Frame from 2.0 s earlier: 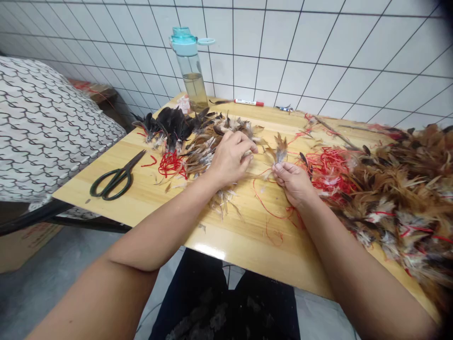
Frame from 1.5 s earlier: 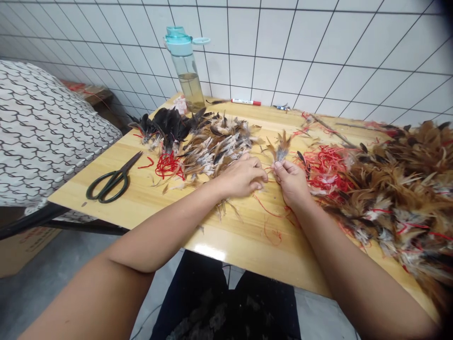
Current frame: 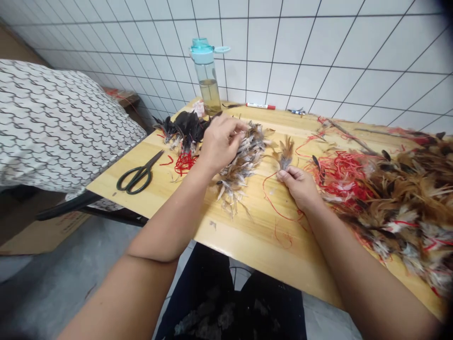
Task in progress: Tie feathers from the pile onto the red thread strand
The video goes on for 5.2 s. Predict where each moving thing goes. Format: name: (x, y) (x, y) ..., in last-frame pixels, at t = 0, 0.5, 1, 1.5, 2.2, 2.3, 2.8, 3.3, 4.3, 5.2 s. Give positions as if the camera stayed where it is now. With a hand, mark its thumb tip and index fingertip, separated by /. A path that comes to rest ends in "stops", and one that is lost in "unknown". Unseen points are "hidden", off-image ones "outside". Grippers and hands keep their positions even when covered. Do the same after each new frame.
small brown feather bunch on red thread: (285, 156) (287, 154) (284, 156) (281, 158) (277, 159) (277, 159) (271, 162) (268, 161) (273, 159) (266, 164)
left hand: (243, 132)/(246, 131) (223, 186)/(227, 187) (253, 163)/(245, 162) (274, 171)/(267, 169) (248, 166)/(246, 165) (244, 176)/(243, 175) (267, 177)/(265, 181) (270, 178)/(265, 176) (235, 191)/(241, 191) (260, 176)/(257, 180)
right hand: (277, 172)/(281, 179) (280, 170)/(284, 180) (277, 174)/(278, 182) (274, 174)/(274, 182) (272, 176)/(276, 184) (273, 176)/(276, 184) (269, 179)/(272, 187) (266, 181)/(266, 188) (270, 177)/(273, 185) (263, 182)/(267, 189)

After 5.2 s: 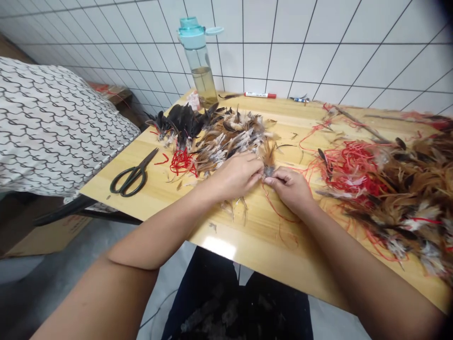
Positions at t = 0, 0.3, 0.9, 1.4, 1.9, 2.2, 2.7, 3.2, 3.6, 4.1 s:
small brown feather bunch on red thread: (268, 160) (275, 155) (279, 154) (273, 157) (273, 156) (272, 157) (274, 156) (278, 155) (276, 156) (273, 159)
left hand: (261, 174)/(259, 178) (252, 160)/(253, 159) (243, 178)/(245, 181) (253, 175)/(257, 175) (261, 174)/(261, 177) (264, 173)/(262, 176) (248, 154)/(252, 155) (240, 174)/(246, 174) (250, 164)/(252, 166) (265, 174)/(265, 180)
right hand: (265, 179)/(270, 187) (270, 175)/(273, 183) (274, 171)/(276, 180) (271, 176)/(274, 184) (271, 174)/(276, 185) (267, 177)/(273, 186) (271, 176)/(276, 185) (274, 174)/(278, 184) (272, 175)/(273, 183) (266, 179)/(273, 187)

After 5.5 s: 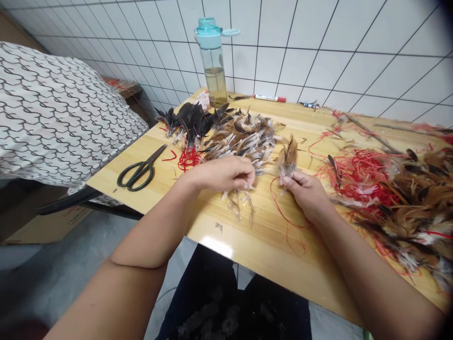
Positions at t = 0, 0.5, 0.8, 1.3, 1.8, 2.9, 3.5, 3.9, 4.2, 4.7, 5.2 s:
small brown feather bunch on red thread: (287, 161) (280, 164) (280, 165) (282, 162) (286, 160) (281, 164) (277, 166) (286, 161) (296, 157) (290, 160) (288, 160)
left hand: (248, 184)/(248, 188) (270, 178)/(270, 182) (275, 181)/(270, 184) (250, 162)/(253, 163) (243, 193)/(253, 199) (260, 176)/(260, 181) (267, 179)/(263, 183) (263, 161)/(265, 158) (286, 189)/(277, 185) (279, 176)/(276, 178) (282, 177)/(274, 176)
right hand: (281, 179)/(280, 185) (276, 183)/(275, 190) (273, 184)/(275, 191) (279, 182)/(279, 189) (279, 179)/(279, 186) (277, 182)/(275, 189) (274, 185)/(279, 193) (280, 179)/(284, 187) (285, 175)/(285, 180) (283, 177)/(288, 187) (278, 179)/(282, 189)

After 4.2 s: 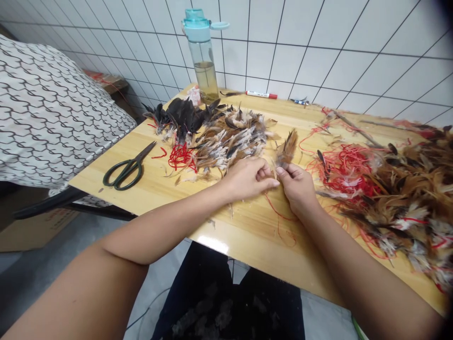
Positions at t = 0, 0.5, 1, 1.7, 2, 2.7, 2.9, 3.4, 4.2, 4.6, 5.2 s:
small brown feather bunch on red thread: (286, 152) (280, 155) (279, 155) (280, 157) (267, 149) (267, 151) (265, 150) (270, 152) (279, 149) (286, 147) (285, 148)
left hand: (277, 183)/(268, 179) (270, 171)/(267, 173) (272, 172)/(265, 171) (277, 175)/(268, 176) (274, 163)/(261, 168) (276, 168)/(263, 171) (274, 165)/(262, 168) (274, 171)/(264, 170) (234, 158)/(234, 159) (230, 172)/(230, 174) (248, 166)/(249, 168)
right hand: (276, 170)/(276, 175) (274, 172)/(279, 181) (269, 174)/(273, 183) (267, 175)/(270, 185) (262, 177)/(259, 178) (264, 177)/(260, 181) (266, 175)/(261, 177) (267, 176)/(265, 178) (274, 167)/(276, 175) (279, 162)/(280, 170) (278, 164)/(278, 173)

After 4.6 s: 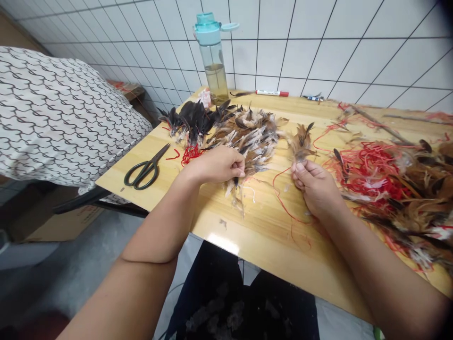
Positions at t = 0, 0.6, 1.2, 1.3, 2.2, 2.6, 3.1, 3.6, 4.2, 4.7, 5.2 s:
small brown feather bunch on red thread: (299, 146) (298, 148) (293, 150) (291, 152) (283, 157) (282, 158) (290, 154) (292, 153) (294, 152) (289, 154) (287, 154)
left hand: (241, 173)/(241, 175) (259, 167)/(260, 169) (269, 168)/(271, 168) (271, 168)/(274, 169) (272, 170)/(279, 174) (272, 170)/(276, 175) (250, 157)/(258, 157) (261, 164)/(262, 166) (267, 164)/(267, 166) (272, 168)/(274, 171) (273, 168)/(272, 171)
right hand: (292, 162)/(293, 171) (291, 165)/(291, 174) (288, 168)/(286, 176) (287, 169)/(285, 176) (279, 174)/(284, 185) (277, 178)/(282, 186) (285, 170)/(282, 177) (285, 171)/(284, 177) (287, 169)/(286, 176) (286, 172)/(284, 179) (283, 173)/(282, 180)

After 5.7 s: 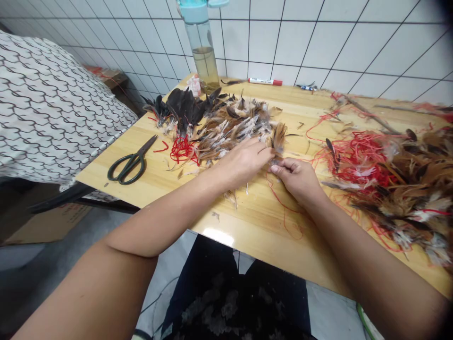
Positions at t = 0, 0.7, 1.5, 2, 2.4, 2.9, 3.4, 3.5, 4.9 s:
small brown feather bunch on red thread: (277, 144) (294, 140) (287, 142) (278, 146) (277, 146) (279, 146) (289, 143) (288, 142) (281, 145)
left hand: (269, 160)/(268, 160) (253, 146)/(253, 138) (266, 160)/(263, 158) (259, 162)/(266, 162) (262, 164)/(268, 165) (266, 161)/(267, 152) (271, 173)/(274, 167) (274, 174)/(274, 170) (268, 153)/(269, 151)
right hand: (271, 168)/(272, 174) (282, 155)/(284, 164) (279, 160)/(279, 167) (273, 166)/(276, 174) (269, 168)/(273, 175) (276, 164)/(279, 173) (280, 157)/(280, 166) (279, 157)/(281, 167) (273, 165)/(276, 172)

